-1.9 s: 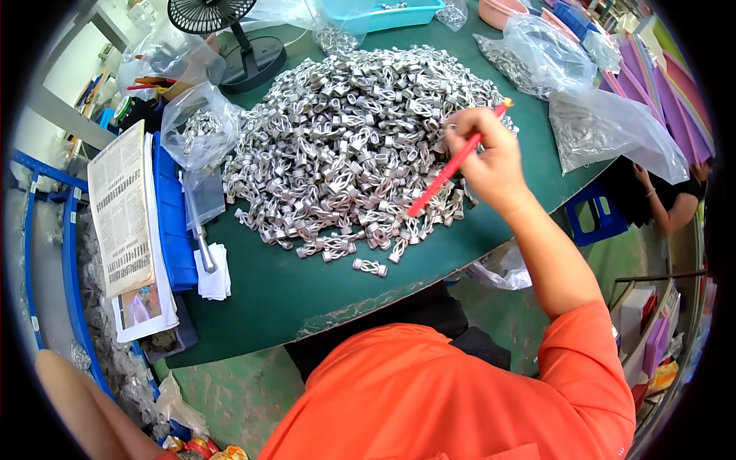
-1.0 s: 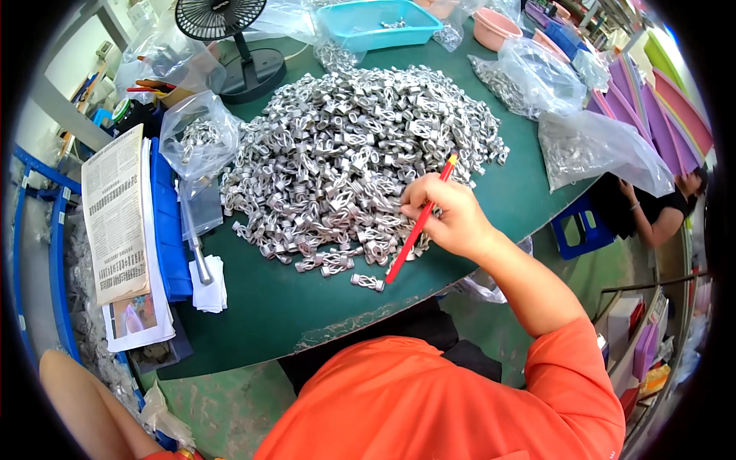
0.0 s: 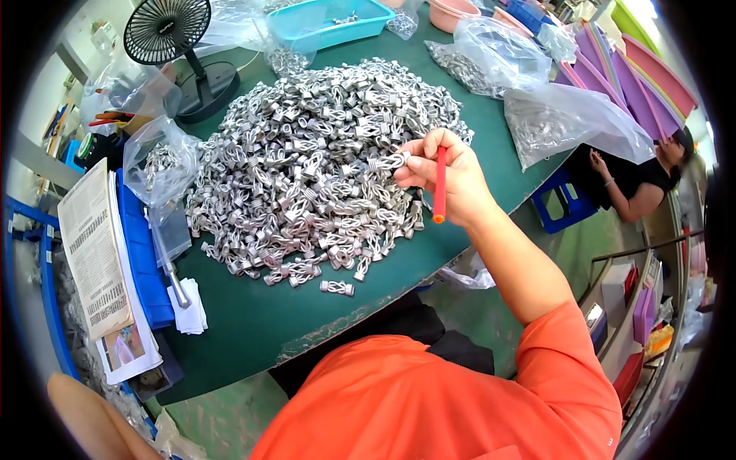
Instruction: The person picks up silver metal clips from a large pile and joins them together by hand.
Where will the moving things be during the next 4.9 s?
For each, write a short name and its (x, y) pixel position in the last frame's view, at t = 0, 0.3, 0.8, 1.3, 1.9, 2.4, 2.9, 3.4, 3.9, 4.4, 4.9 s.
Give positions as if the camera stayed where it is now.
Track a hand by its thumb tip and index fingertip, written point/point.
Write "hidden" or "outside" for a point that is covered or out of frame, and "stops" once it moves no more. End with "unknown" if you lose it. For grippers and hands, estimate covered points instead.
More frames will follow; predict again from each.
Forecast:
red pencil with yellow tip: (440, 184) (448, 194) (417, 143) (421, 187) (401, 268) (394, 271) (375, 214) (414, 295) (404, 326) stops
silver metal clip: hidden hidden hidden hidden hidden hidden hidden (367, 274) (360, 317) (368, 314) (365, 311)
left hand: (291, 358)/(264, 326) (295, 359)/(266, 323) (305, 375)/(278, 335) outside/(409, 433) (317, 225)/(308, 194) (323, 307)/(309, 268) (337, 313)/(313, 272) (346, 304)/(315, 266) (355, 328)/(343, 312) (355, 327)/(348, 308) (355, 331)/(346, 315)
right hand: (411, 159)/(429, 154) (418, 167)/(434, 162) (409, 136)/(427, 131) (411, 170)/(427, 168) (381, 274)/(385, 242) (371, 260)/(379, 245) (362, 200)/(374, 187) (383, 273)/(403, 264) (379, 308)/(388, 299) (378, 323)/(399, 295) (383, 310)/(402, 289)

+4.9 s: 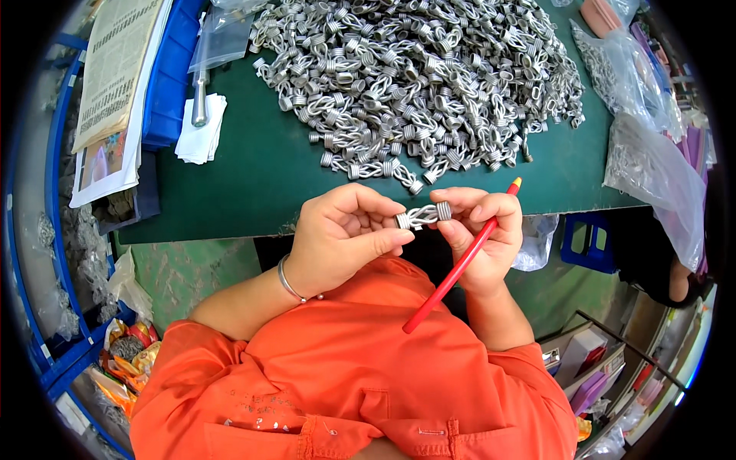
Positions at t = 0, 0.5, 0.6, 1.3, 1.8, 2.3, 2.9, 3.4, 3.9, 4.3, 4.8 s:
red pencil with yellow tip: (462, 259) (437, 222) (431, 211) (428, 229) (440, 178) (448, 238) (445, 239) (456, 253) (478, 217) (470, 236) (460, 258)
silver metal clip: (423, 216) (345, 202) (345, 189) hidden hidden (360, 204) (362, 216) (363, 215) (358, 195) (362, 209) (358, 236)
silver metal clip: (407, 178) (407, 178) (405, 176) (395, 205) (404, 174) stops
silver metal clip: hidden hidden hidden hidden hidden (412, 205) (412, 211) (417, 220) (348, 206) hidden hidden
silver metal clip: hidden hidden hidden hidden hidden hidden hidden (447, 175) (447, 175) (443, 201) (417, 229)
left hand: (399, 235)/(397, 210) (344, 179)/(370, 185) (347, 184)/(362, 183) (381, 211)/(383, 193) (381, 190)/(383, 177) (393, 216)/(394, 187) (396, 226)/(398, 198) (395, 228)/(401, 203) (344, 176)/(362, 178) (401, 217)/(404, 191) (404, 242)/(403, 217)
right hand: (444, 226)/(476, 213) (418, 199)/(437, 203) (417, 196)/(434, 194) (417, 202)/(434, 203) (425, 159)/(447, 159) (418, 213)/(440, 206) (420, 221)/(448, 213) (422, 236)/(475, 218) (464, 189)/(490, 194) (451, 204)/(480, 216) (441, 225)/(463, 219)

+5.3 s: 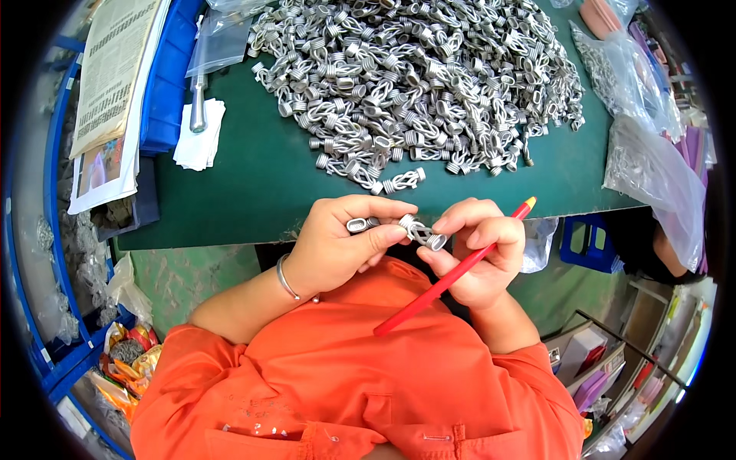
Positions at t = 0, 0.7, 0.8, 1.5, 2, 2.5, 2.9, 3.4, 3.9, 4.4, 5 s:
red pencil with yellow tip: (455, 269) (444, 233) (445, 237) (449, 269) (396, 212) (433, 255) (462, 264) (474, 272) (470, 272) (434, 209) (467, 246)
silver metal clip: (360, 225) (344, 218) (345, 221) (341, 223) (278, 195) (323, 217) (353, 239) (359, 241) (360, 235) (314, 224) (363, 214)
silver metal clip: (404, 181) (403, 204) (402, 213) (411, 229) hidden hidden hidden hidden hidden hidden hidden
silver metal clip: hidden hidden hidden (366, 179) (366, 179) (385, 214) (427, 228) (440, 233) (438, 230) hidden hidden
left hand: (396, 229)/(406, 210) (389, 220)/(385, 188) (391, 223)/(390, 199) (390, 228)/(400, 208) (306, 176)/(309, 166) (375, 218)/(376, 192) (409, 242)/(414, 215) (414, 248)/(419, 222) (413, 238)/(420, 217) (323, 180)/(339, 170) (408, 219)/(406, 200)
right hand: (422, 253)/(475, 239) (416, 218)/(443, 216) (415, 225)/(444, 219) (411, 251)/(466, 238) (382, 203)/(402, 198) (414, 217)/(435, 217) (439, 241)/(474, 230) (451, 246)/(491, 236) (444, 247)/(487, 235) (410, 180)/(432, 180) (446, 217)/(471, 216)

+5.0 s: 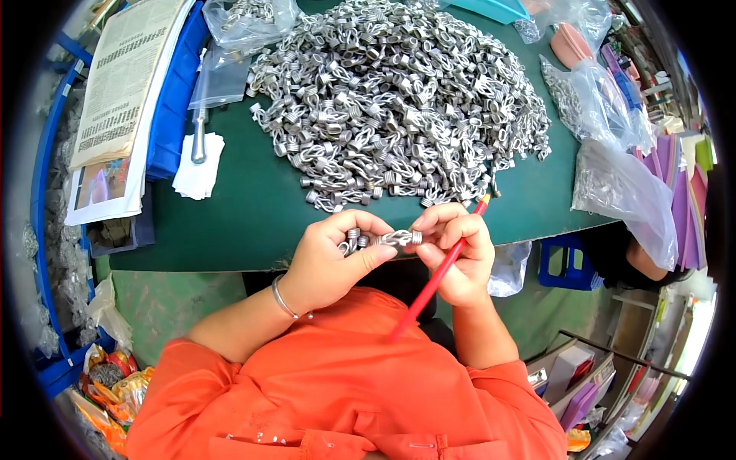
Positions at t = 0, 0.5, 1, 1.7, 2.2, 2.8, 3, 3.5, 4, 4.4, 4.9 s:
red pencil with yellow tip: (440, 270) (441, 281) (447, 285) (444, 233) (452, 228) (460, 279) (452, 279) (448, 283) (449, 283) (448, 282) (459, 251)
silver metal clip: (347, 245) (362, 271) (351, 259) (339, 262) (347, 241) (361, 246) (365, 263) (356, 248) (356, 249) (354, 250) (359, 276)
silver metal clip: (400, 238) (405, 263) (415, 253) hidden hidden hidden hidden hidden hidden hidden hidden
silver metal clip: hidden hidden hidden hidden (444, 193) (410, 243) (411, 259) (417, 251) (416, 243) (415, 244) hidden
left hand: (387, 249)/(385, 233) (404, 273)/(406, 255) (395, 266)/(400, 245) (365, 233)/(369, 224) (384, 240)/(379, 227) (400, 255)/(397, 235) (406, 270)/(405, 246) (396, 249)/(401, 240) (394, 248)/(392, 247) (392, 248)/(391, 249) (385, 248)/(394, 245)
right hand: (421, 246)/(443, 244) (422, 255)/(445, 253) (421, 270)/(461, 253) (426, 214)/(449, 214) (446, 204)/(463, 206) (433, 248)/(454, 244) (429, 253)/(448, 250) (410, 270)/(464, 249) (436, 245)/(456, 246) (436, 241)/(452, 243) (438, 239)/(455, 238)

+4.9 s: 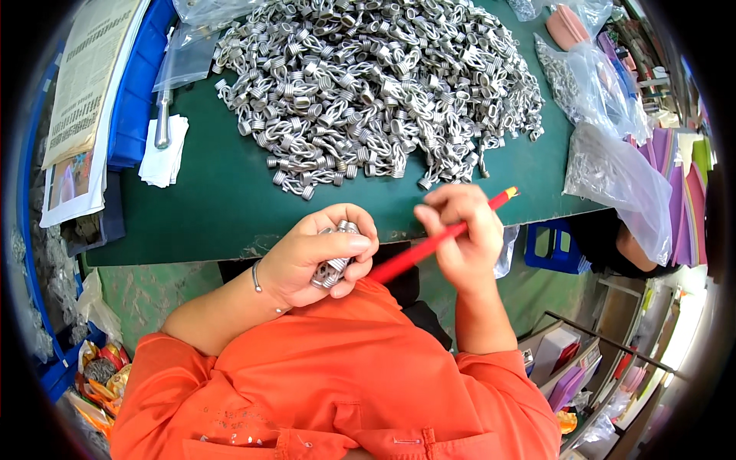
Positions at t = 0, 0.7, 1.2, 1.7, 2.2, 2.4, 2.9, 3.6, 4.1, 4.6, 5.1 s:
red pencil with yellow tip: (443, 236) (443, 221) (419, 258) (417, 265) (366, 221) (407, 201) (590, 265) (531, 268) (469, 224) (452, 188) (461, 222)
silver metal clip: (331, 264) (330, 226) (317, 243) (316, 231) (359, 200) (412, 158) (554, 239) hidden hidden hidden hidden
silver metal clip: hidden (412, 176) (374, 232) (379, 231) hidden hidden hidden hidden hidden hidden hidden
silver metal clip: hidden hidden hidden hidden hidden hidden hidden hidden hidden (318, 194) (353, 201)
left hand: (359, 234)/(370, 230) (366, 227)/(362, 196) (364, 241)/(362, 220) (361, 228)/(369, 214) (257, 149)/(357, 138) (324, 123)/(417, 127) (528, 231)/(544, 233) outside outside (299, 201)/(304, 176) (344, 225)/(349, 209)
right hand: (419, 222)/(438, 222) (436, 175)/(450, 181) (395, 231)/(420, 227) (379, 246)/(433, 232) (329, 172)/(347, 168) (385, 132)/(420, 138) (578, 225)/(578, 227) (548, 235)/(554, 241) (471, 186)/(486, 194) (446, 173)/(466, 171) (454, 182)/(470, 185)

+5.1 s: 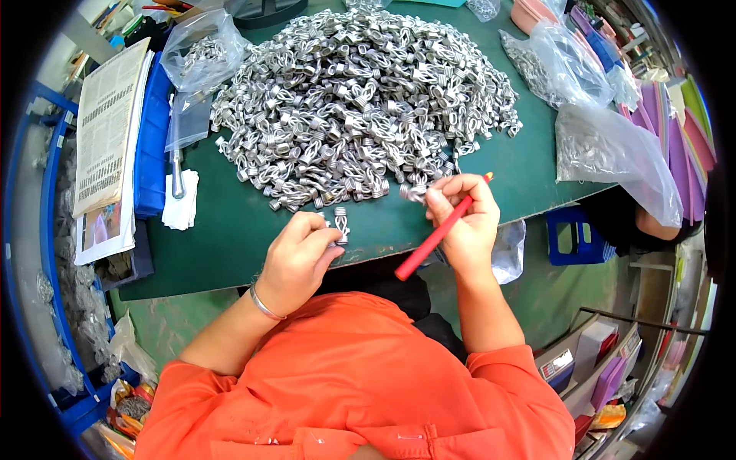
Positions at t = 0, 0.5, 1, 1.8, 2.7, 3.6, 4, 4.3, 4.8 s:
red pencil with yellow tip: (443, 228) (453, 262) (416, 274) (389, 244) (394, 239) (437, 264) (440, 270) (430, 273) (435, 259)
silver metal clip: (415, 193) (396, 236) (379, 244) (344, 232) (302, 239) hidden hidden hidden hidden
silver metal clip: (342, 224) (349, 219) (356, 213) (356, 213) (364, 213) (352, 245) (353, 246) (355, 246) (367, 246)
left hand: (339, 247)/(338, 232) (377, 244)/(378, 224) (361, 254)/(363, 234) (322, 237)/(327, 222) (335, 238)/(328, 223) (347, 262)/(341, 246) (349, 260)/(341, 249) (349, 259)/(340, 252) (362, 253)/(354, 247)
right hand: (430, 193)/(445, 192) (419, 222)/(432, 221) (387, 257)/(423, 240) (379, 225)/(391, 224) (383, 228)/(396, 225) (390, 243)/(384, 237) (384, 245)/(400, 252) (375, 246)/(391, 252) (404, 227)/(400, 230)

